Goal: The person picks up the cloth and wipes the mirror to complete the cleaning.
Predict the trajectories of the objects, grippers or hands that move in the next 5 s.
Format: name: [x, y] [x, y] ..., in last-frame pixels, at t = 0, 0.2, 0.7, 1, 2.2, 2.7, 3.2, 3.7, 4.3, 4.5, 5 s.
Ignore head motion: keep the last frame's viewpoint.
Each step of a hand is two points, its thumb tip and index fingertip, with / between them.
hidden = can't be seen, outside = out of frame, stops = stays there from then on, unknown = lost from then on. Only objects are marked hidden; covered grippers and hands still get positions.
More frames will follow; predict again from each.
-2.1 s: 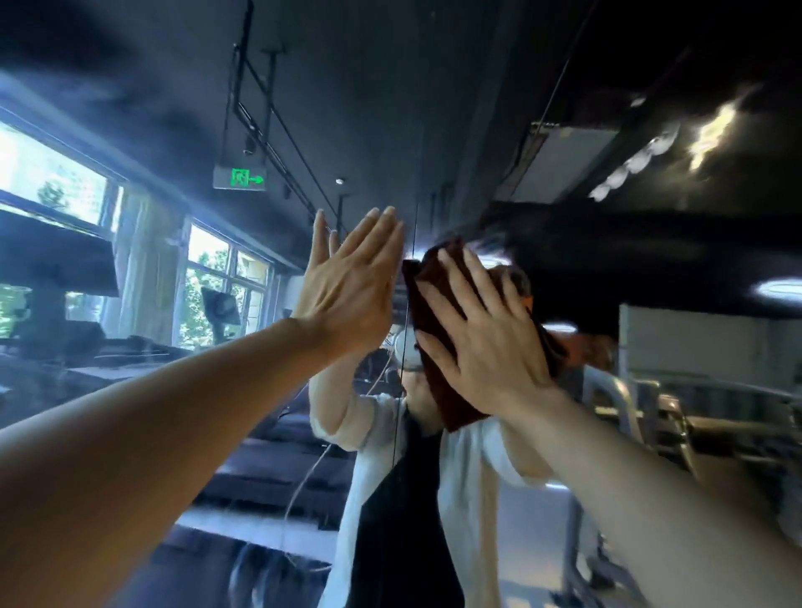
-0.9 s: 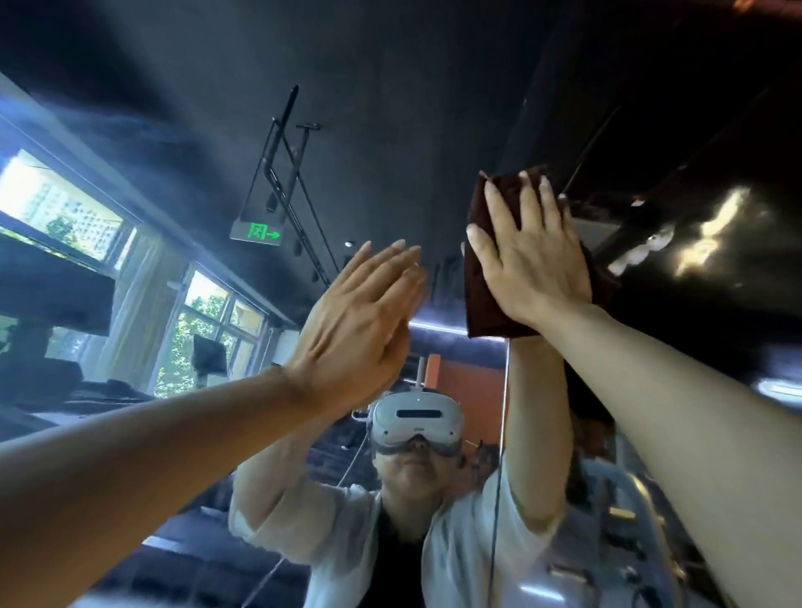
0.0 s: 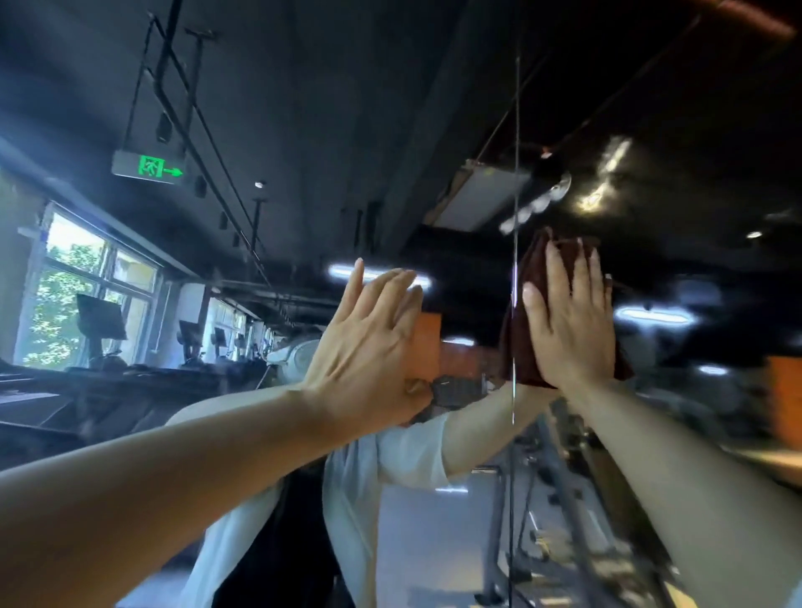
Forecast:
dark maroon cloth: [563, 312] [559, 329] [336, 339] [532, 399] [492, 567] outside outside outside outside outside outside
left hand: [419, 392]/[406, 295] [423, 396]/[401, 306] [317, 465]/[270, 338] [366, 522]/[360, 389] outside/[239, 565] outside outside outside outside outside outside
right hand: [535, 282]/[557, 247] [528, 294]/[557, 265] [281, 324]/[304, 266] [493, 378]/[511, 329] [453, 531]/[488, 473] outside/[250, 572] outside outside outside/[404, 561] outside outside

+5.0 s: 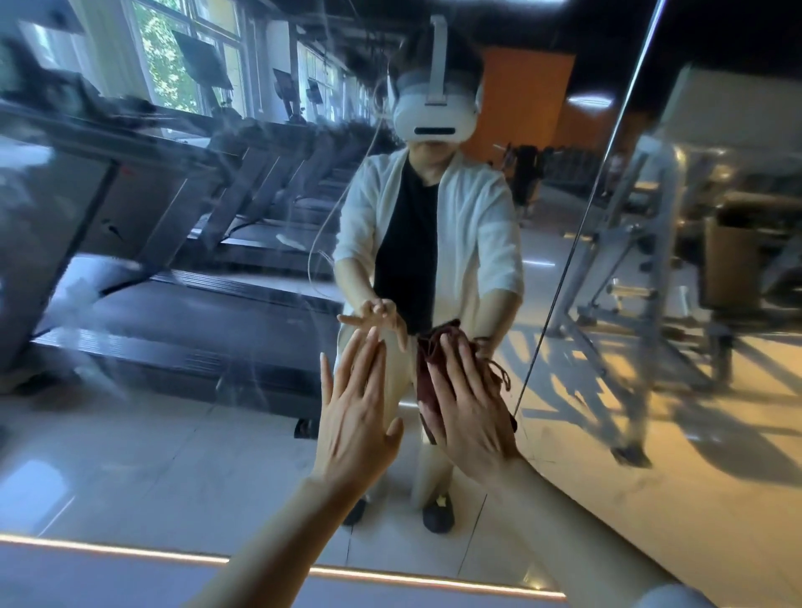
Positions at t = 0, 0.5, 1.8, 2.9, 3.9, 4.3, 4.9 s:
dark maroon cloth: [459, 382] [473, 434] [436, 343] [428, 374] [564, 427] [566, 429] [682, 431]
left hand: [398, 419]/[381, 339] [452, 423]/[432, 374] [359, 373]/[319, 296] [375, 428]/[366, 349] [496, 462]/[502, 391] [506, 469]/[513, 396] [544, 446]/[560, 373]
right hand: [424, 393]/[435, 349] [443, 404]/[447, 385] [411, 365]/[405, 324] [426, 400]/[397, 368] [526, 435]/[557, 401] [539, 439]/[564, 406] [679, 415]/[714, 406]

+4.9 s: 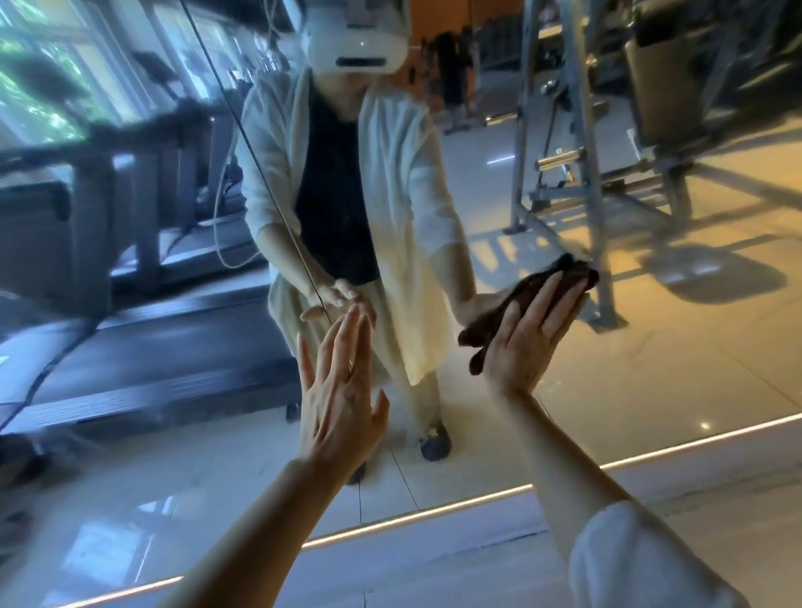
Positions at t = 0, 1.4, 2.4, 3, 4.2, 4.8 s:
dark maroon cloth: [526, 316] [157, 392] [6, 347] [57, 361] outside outside
left hand: [379, 388]/[360, 309] [107, 462]/[57, 394] outside outside outside outside
right hand: [518, 301]/[553, 277] [151, 415]/[115, 383] [6, 365]/outside [78, 363]/outside outside outside

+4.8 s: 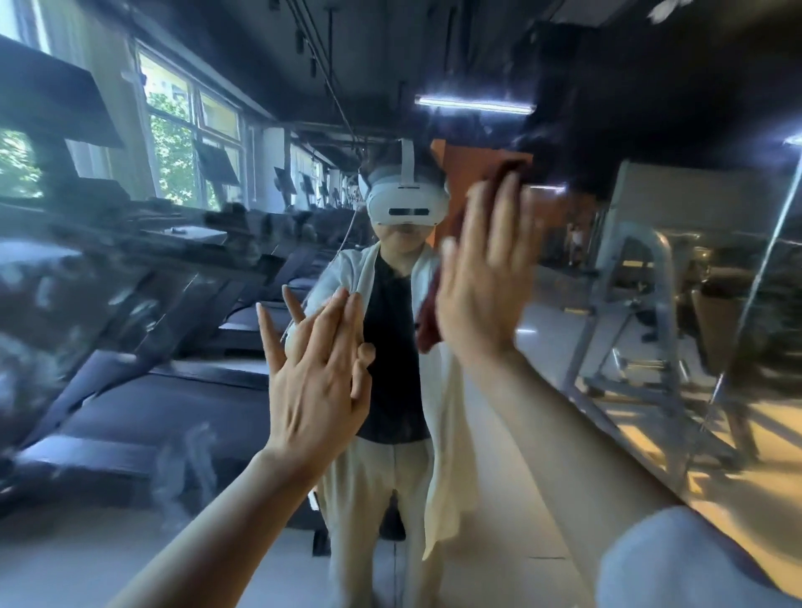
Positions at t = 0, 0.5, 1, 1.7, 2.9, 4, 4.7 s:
dark maroon cloth: [476, 255] [567, 177] [588, 102] [553, 10] [470, 7] [379, 107] [371, 202]
left hand: [354, 351]/[345, 294] [413, 246]/[404, 169] [410, 178]/[408, 110] [446, 94]/outside [404, 152]/[365, 68] [309, 232]/[299, 136] [264, 299]/[248, 201]
right hand: [458, 231]/[491, 184] [547, 144]/[599, 92] [586, 54]/outside outside outside [350, 77]/[365, 3] [341, 180]/[376, 126]

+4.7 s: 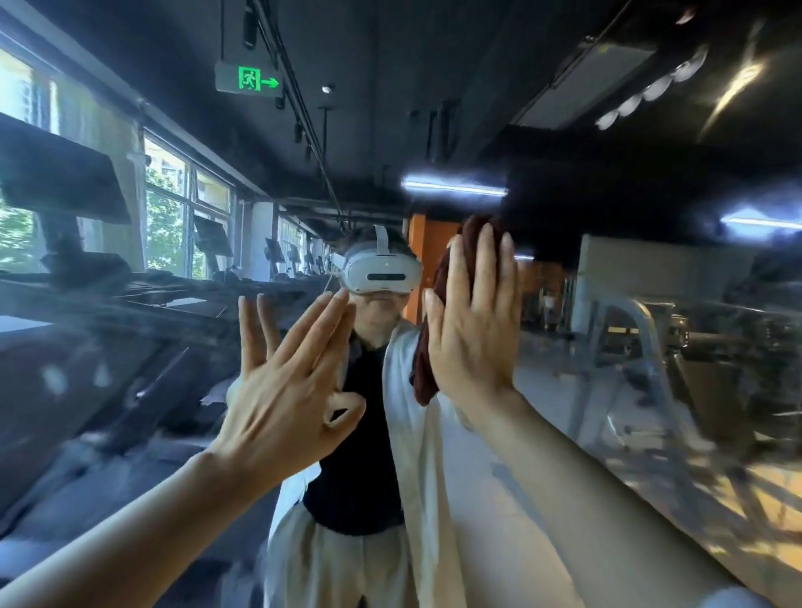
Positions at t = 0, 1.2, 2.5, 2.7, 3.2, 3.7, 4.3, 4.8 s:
dark maroon cloth: [461, 305] [475, 461] [323, 582] [393, 492] [478, 521] [543, 549] [459, 502] [339, 436]
left hand: [361, 401]/[348, 305] [391, 533]/[391, 422] outside/[247, 509] outside/[272, 522] outside/[336, 529] outside/[388, 535] outside/[361, 534] [286, 549]/[288, 457]
right hand: [435, 286]/[465, 240] [444, 451]/[459, 396] [293, 602]/[276, 553] [361, 480]/[372, 430] [444, 506]/[458, 457] [516, 532]/[540, 485] [429, 484]/[469, 444] [306, 415]/[329, 365]

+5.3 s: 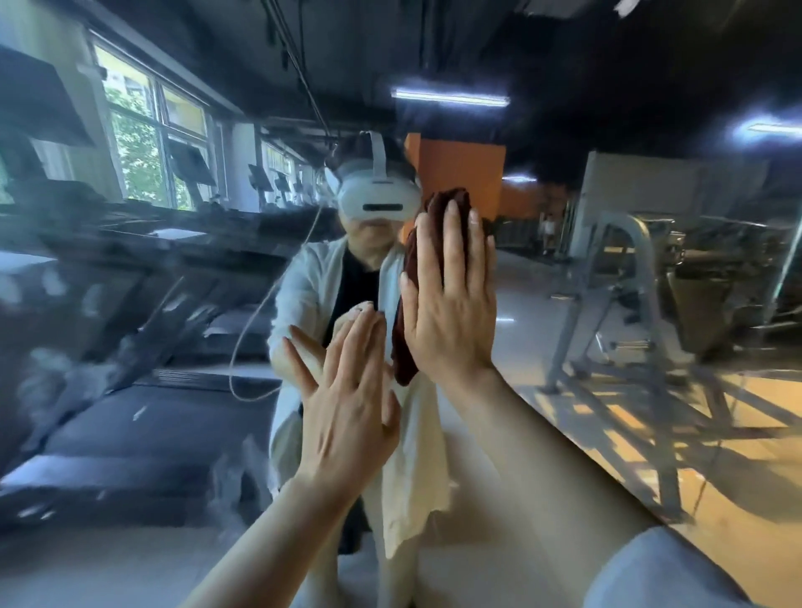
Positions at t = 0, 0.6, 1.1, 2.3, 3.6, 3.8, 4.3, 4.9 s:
dark maroon cloth: [435, 282] [547, 263] [528, 451] [539, 482] [305, 403] [243, 533] [253, 516] [284, 390]
left hand: [382, 395]/[379, 317] [461, 382]/[465, 309] [395, 565]/[401, 458] [413, 586]/[411, 490] [196, 580]/[172, 483] [159, 553]/[158, 485] [152, 561]/[154, 462] [160, 558]/[159, 463]
right hand: [412, 266]/[433, 213] [527, 238]/[570, 197] [507, 441]/[535, 409] [511, 478]/[522, 442] [284, 394]/[319, 361] [228, 551]/[191, 516] [256, 536]/[210, 504] [266, 381]/[286, 337]

